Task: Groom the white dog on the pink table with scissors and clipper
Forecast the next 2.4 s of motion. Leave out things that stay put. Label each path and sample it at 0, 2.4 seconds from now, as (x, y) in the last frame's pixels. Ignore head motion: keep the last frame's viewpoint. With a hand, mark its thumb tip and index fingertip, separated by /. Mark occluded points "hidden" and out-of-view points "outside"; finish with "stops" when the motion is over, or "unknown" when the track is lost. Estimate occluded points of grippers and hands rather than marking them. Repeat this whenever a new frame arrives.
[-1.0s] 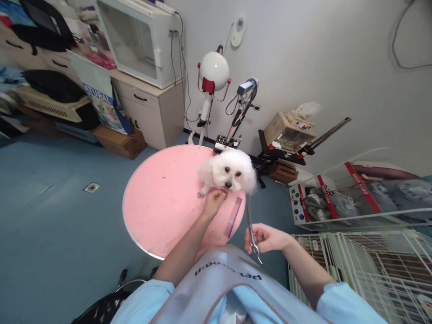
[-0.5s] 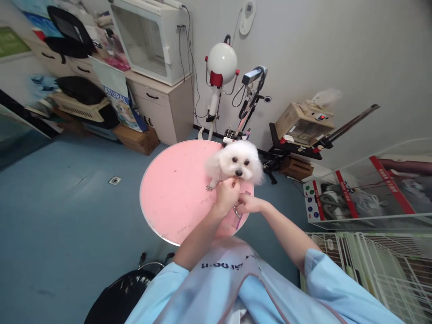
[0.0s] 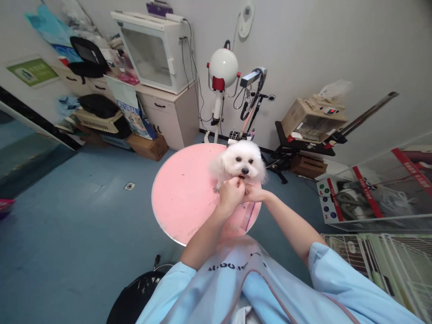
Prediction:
silver grooming scissors: (244, 202) (253, 205)
left hand: (239, 181)/(242, 188) (250, 178)/(252, 182)
right hand: (240, 202)/(237, 195) (249, 205)/(249, 202)

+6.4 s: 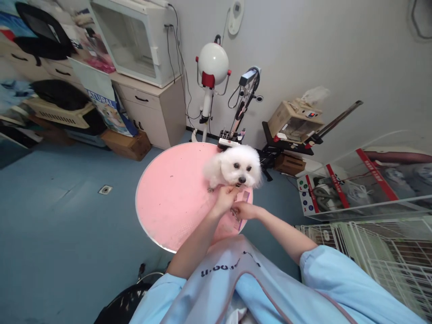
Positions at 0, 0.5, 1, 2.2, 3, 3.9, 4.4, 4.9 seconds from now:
silver grooming scissors: (235, 212) (285, 204) (250, 171) (240, 155) (238, 160) (240, 167) (247, 156) (260, 216)
left hand: (239, 189)/(237, 198) (240, 179)/(244, 180) unknown
right hand: (240, 219)/(239, 216) (275, 205)/(278, 211) (275, 168)/(269, 169) (256, 147)/(256, 150) (256, 151)/(256, 154) (258, 163)/(256, 162) (263, 162)/(259, 161) (252, 227)/(260, 231)

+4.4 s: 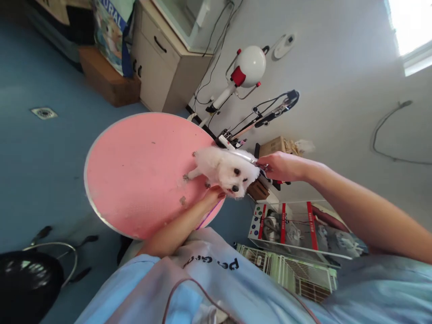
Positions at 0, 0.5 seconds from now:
silver grooming scissors: (254, 163) (229, 224)
right hand: (268, 176)/(264, 174) (217, 233)/(223, 239)

